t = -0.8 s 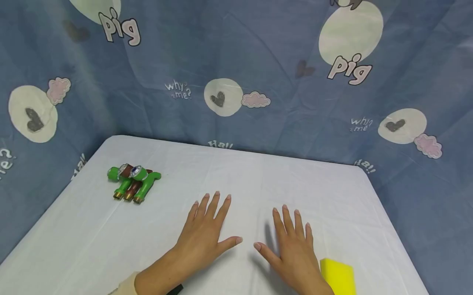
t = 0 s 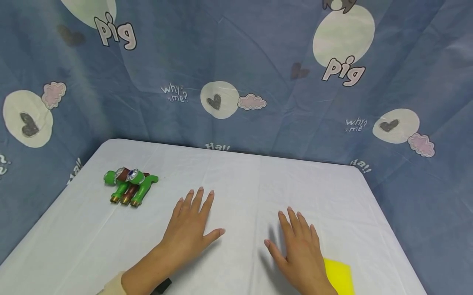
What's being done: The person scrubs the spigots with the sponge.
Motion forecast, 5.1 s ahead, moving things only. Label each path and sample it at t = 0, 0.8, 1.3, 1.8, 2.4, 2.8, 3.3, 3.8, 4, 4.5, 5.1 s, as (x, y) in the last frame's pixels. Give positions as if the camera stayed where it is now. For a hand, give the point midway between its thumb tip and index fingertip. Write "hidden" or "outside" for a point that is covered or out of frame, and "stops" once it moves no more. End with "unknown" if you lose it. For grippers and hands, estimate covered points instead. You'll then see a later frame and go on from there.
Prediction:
green spigot: (145, 184) (145, 184) (145, 184) (145, 184) (145, 184) (158, 179) (159, 180) (173, 181) (190, 191) (232, 221) (253, 233)
yellow sponge: (339, 277) (339, 277) (339, 277) (339, 277) (329, 267) (334, 266) (337, 266) (333, 267) (329, 264) (324, 250) (285, 242)
left hand: (212, 211) (181, 192) (152, 176) (141, 178) (139, 178) (141, 178) (144, 178) (157, 180) (172, 189) (212, 216) (235, 234)
right hand: (266, 227) (295, 237) (306, 252) (310, 262) (315, 266) (316, 268) (314, 267) (315, 264) (304, 259) (285, 252) (244, 262)

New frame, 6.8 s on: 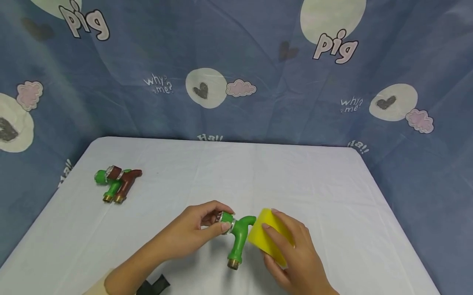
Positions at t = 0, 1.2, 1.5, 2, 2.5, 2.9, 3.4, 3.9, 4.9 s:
yellow sponge: (271, 236) (258, 241) (260, 235) (270, 231) (258, 233) (271, 232) (266, 233) (260, 239) (256, 233)
left hand: (225, 220) (224, 214) (223, 215) (223, 216) (229, 229) (228, 229) (228, 226) stops
right hand: (256, 239) (246, 249) (247, 245) (257, 238) (245, 239) (256, 237) (252, 236) (248, 242) (244, 237)

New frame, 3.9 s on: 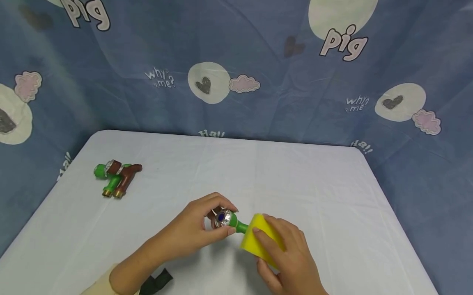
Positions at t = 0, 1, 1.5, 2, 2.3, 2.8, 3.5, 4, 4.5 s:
green spigot: (236, 224) (237, 223) (239, 218) (237, 216) (242, 222) (240, 227) (246, 228) (239, 234) (246, 235)
yellow sponge: (262, 239) (258, 234) (262, 241) (264, 249) (266, 241) (263, 233) (273, 229) (262, 239) (274, 229)
left hand: (229, 220) (230, 224) (226, 218) (225, 213) (229, 220) (229, 226) (230, 226) (231, 232) (229, 231)
right hand: (250, 242) (246, 237) (250, 243) (250, 251) (254, 243) (251, 237) (266, 228) (251, 240) (263, 230)

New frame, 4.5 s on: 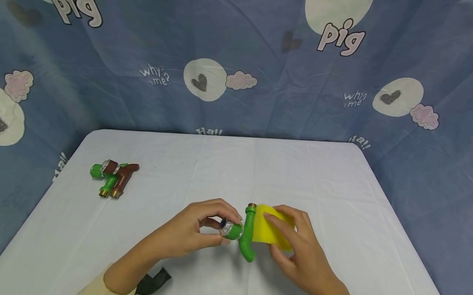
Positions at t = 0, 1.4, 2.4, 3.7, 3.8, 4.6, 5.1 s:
green spigot: (245, 234) (245, 232) (243, 225) (240, 210) (240, 210) (239, 207) (235, 206)
yellow sponge: (272, 227) (277, 224) (277, 226) (266, 229) (263, 228) (265, 234) (259, 241)
left hand: (228, 230) (224, 224) (220, 215) (216, 205) (216, 205) (220, 197) (216, 198)
right hand: (262, 228) (270, 227) (268, 228) (257, 231) (255, 231) (255, 235) (249, 241)

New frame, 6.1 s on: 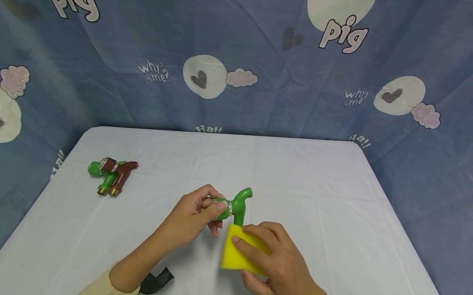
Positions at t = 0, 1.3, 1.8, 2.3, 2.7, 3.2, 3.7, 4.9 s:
green spigot: (236, 207) (236, 203) (232, 198) (239, 203) (238, 211) (237, 213) (230, 217) (233, 216)
yellow sponge: (245, 249) (263, 238) (265, 232) (262, 231) (257, 225) (266, 218) (247, 232) (254, 223)
left hand: (219, 204) (218, 201) (213, 197) (220, 200) (224, 207) (218, 207) (222, 210) (224, 210)
right hand: (231, 251) (252, 239) (254, 232) (254, 231) (249, 230) (259, 223) (241, 235) (247, 227)

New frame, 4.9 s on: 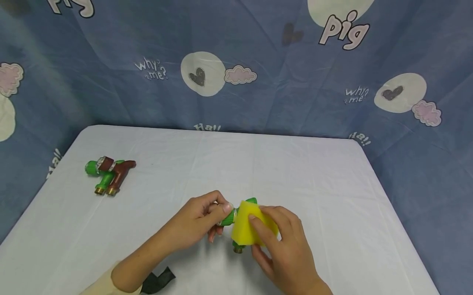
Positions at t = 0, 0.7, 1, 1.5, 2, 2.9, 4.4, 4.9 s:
green spigot: (232, 216) (234, 213) (237, 210) (236, 214) (240, 218) (241, 225) (245, 225) (247, 218)
yellow sponge: (253, 224) (250, 231) (243, 233) (255, 225) (270, 220) (269, 222) (276, 227) (276, 225)
left hand: (223, 210) (225, 212) (226, 213) (226, 216) (227, 219) (231, 226) (236, 227) (235, 219)
right hand: (246, 227) (245, 235) (236, 236) (247, 229) (260, 224) (259, 227) (264, 233) (265, 230)

